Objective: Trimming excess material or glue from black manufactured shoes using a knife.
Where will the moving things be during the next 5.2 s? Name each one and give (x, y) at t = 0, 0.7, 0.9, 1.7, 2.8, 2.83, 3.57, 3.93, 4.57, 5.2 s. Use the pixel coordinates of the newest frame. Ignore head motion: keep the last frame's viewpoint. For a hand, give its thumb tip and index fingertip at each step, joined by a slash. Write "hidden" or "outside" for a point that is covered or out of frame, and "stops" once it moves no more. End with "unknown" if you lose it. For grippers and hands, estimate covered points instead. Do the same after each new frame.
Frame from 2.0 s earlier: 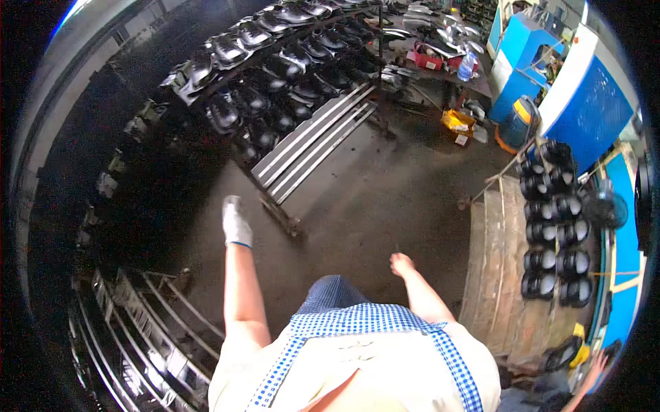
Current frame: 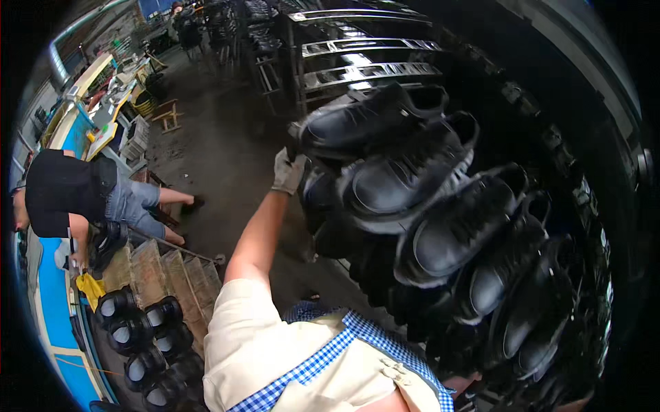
metal rack of black shoes: (423, 237) (341, 169) (357, 162) (330, 137) (244, 61) (239, 61) (180, 68) (171, 71) (170, 82) (168, 87)
left hand: (300, 154)/(302, 149) (305, 187)/(321, 181) (288, 168)/(309, 162) (267, 158)/(282, 152) (204, 103)/(217, 96) (200, 104)/(212, 96) (163, 110)/(172, 103) (160, 99)/(169, 93) (153, 101)/(160, 95) (157, 102)/(163, 98)
right hand: (514, 359)/(515, 349) (437, 226)/(442, 210) (415, 234)/(408, 231) (493, 141)/(480, 135) (400, 34)/(392, 43) (387, 32)/(380, 43) (272, 10)/(271, 16) (263, 10)/(259, 13) unknown

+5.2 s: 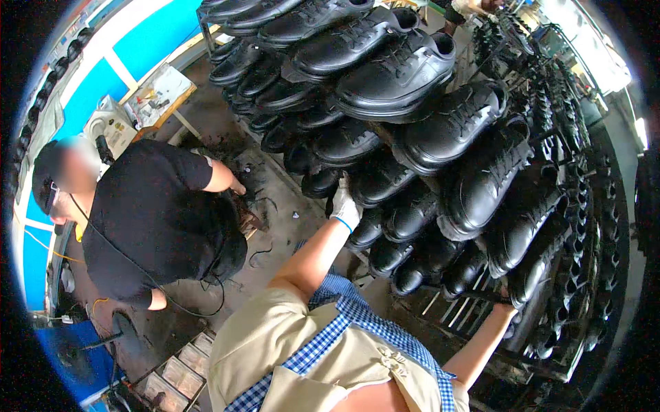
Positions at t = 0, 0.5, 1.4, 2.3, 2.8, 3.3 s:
metal rack of black shoes: (382, 154) (374, 150) (327, 125) (340, 154) (283, 152) (258, 174)
trimming knife: hidden hidden hidden (450, 174) (433, 145) (420, 125)
left hand: (343, 173)/(357, 166) (322, 149)/(342, 139) (272, 117)/(288, 110) (419, 231)/(421, 223) (410, 225)/(409, 217) (401, 226)/(393, 223)

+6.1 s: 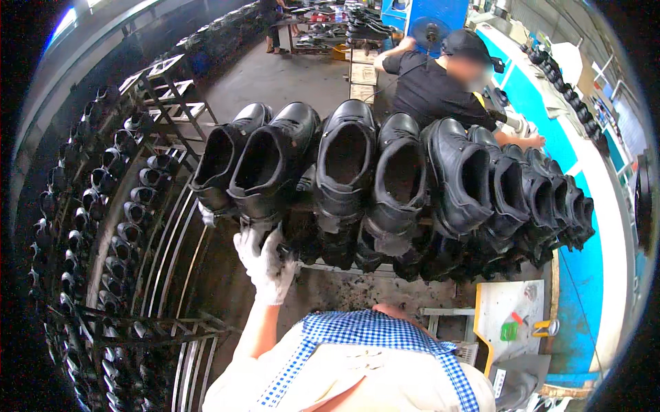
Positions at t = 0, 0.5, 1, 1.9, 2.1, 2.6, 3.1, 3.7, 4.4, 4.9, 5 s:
metal rack of black shoes: (382, 211) (375, 216) (364, 223) (387, 198) stops
trimming knife: hidden hidden hidden (370, 316) (372, 308) (392, 296) (402, 304) (400, 296) (376, 305) stops
black leather shoe: hidden hidden hidden hidden hidden hidden hidden (290, 244) (280, 220) (291, 273) (307, 289)
left hand: (284, 258)/(275, 240) (282, 249)/(275, 234) (279, 259)/(269, 240) (341, 309)/(341, 305) (344, 305)/(344, 304) (373, 302)/(373, 300) (366, 334)/(371, 328) (312, 305)/(316, 297) (288, 235)/(277, 225) (282, 286)/(281, 277) (299, 309)/(295, 299)
right hand: (368, 312)/(369, 313) (366, 325)/(366, 324) (362, 342)/(367, 343) (367, 315)/(362, 315) (373, 304)/(368, 301) (393, 295)/(387, 294) (395, 303)/(394, 308) (397, 300)/(394, 303) (374, 309)/(373, 310) stops

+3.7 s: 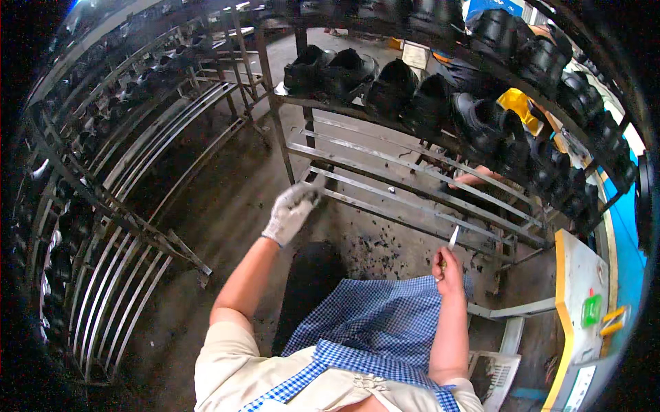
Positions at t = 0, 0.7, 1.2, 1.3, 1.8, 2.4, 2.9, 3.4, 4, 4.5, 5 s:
trimming knife: (452, 243) (408, 260) (403, 262) (407, 264) (430, 280) (409, 304) (474, 286) (454, 286) hidden hidden (412, 317)
black leather shoe: (307, 70) (304, 64) (294, 100) (311, 137) (399, 279) (386, 283) (400, 285) (383, 288) (401, 271) (383, 285) (382, 313)
left hand: (311, 201)/(321, 189) (309, 81)/(298, 70) (269, 101)/(275, 99) (283, 160)/(284, 146) (391, 277)/(397, 266) (398, 306)/(403, 293) (406, 301)/(409, 289) (382, 311)/(393, 298) (382, 344)/(385, 330) (383, 265)/(377, 232) (402, 310)/(409, 279)
right hand: (445, 249)/(441, 254) (404, 264)/(401, 267) (401, 266)/(399, 268) (402, 269)/(402, 267) (405, 291)/(422, 274) (419, 301)/(416, 292) (446, 281)/(446, 279) (441, 289)/(442, 286) (412, 297)/(400, 289) (402, 301)/(399, 291) (430, 309)/(422, 294)

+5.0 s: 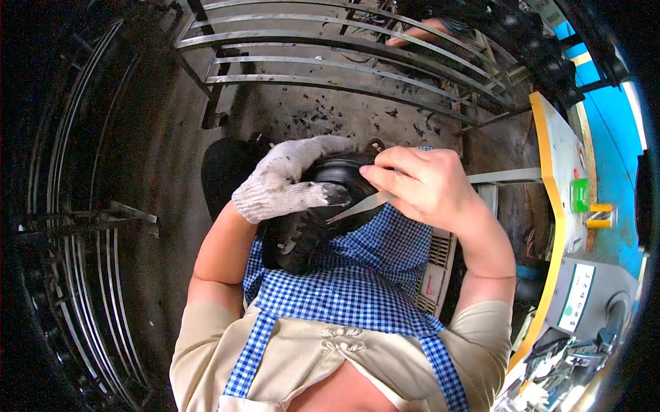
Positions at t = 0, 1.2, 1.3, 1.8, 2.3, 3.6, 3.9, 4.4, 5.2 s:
trimming knife: (363, 206) (384, 176) (387, 177) (396, 149) hidden (349, 121) (345, 122) (342, 134) (358, 164)
black leather shoe: (318, 211) (326, 223) (326, 224) (312, 193) (347, 143) hidden hidden hidden hidden
black leather shoe: outside outside outside outside outside outside outside (219, 73) (322, 137)
left hand: (345, 201)/(344, 149) (353, 214)/(357, 166) (352, 215)/(356, 167) (325, 174)/(323, 131) (304, 217)/(283, 150) unknown
right hand: (388, 189)/(368, 169) (383, 191)/(388, 184) (384, 193)/(388, 186) (371, 172)/(375, 144) (388, 133)/(382, 136) (340, 127)/(337, 129) (335, 128)/(334, 131) (321, 155)/(328, 122) (377, 153)/(365, 135)

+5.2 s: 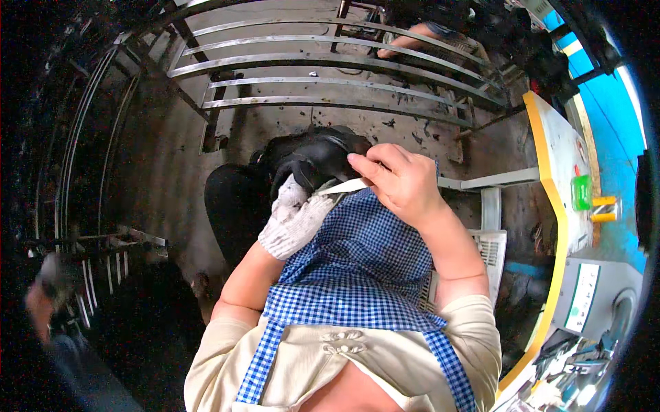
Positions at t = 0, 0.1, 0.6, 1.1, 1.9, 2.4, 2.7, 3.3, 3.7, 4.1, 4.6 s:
trimming knife: (349, 186) (339, 181) (391, 166) (442, 152) hidden hidden (354, 215) (363, 214) (358, 224) (350, 231) (368, 199)
black leather shoe: (315, 162) (311, 164) (316, 170) (318, 167) (311, 158) (304, 213) (305, 228) (315, 244) (316, 239) (313, 251) (316, 239)
left hand: (330, 196)/(328, 166) (331, 197)/(331, 167) (329, 188)/(336, 171) (327, 191)/(330, 163) (265, 150)/(226, 124) (313, 193)/(304, 141) (330, 213)/(326, 160) (342, 228)/(344, 182) (337, 225)/(333, 174) (350, 236)/(353, 193) (340, 228)/(335, 178)
right hand: (367, 174)/(353, 159) (364, 174)/(353, 159) (358, 159)/(358, 149) (412, 160)/(409, 152) (359, 209)/(345, 199) (359, 193)/(354, 179) (368, 200)/(352, 185) (374, 213)/(377, 198) (376, 211)/(363, 199) (377, 223)/(381, 214) (376, 211)/(362, 184)

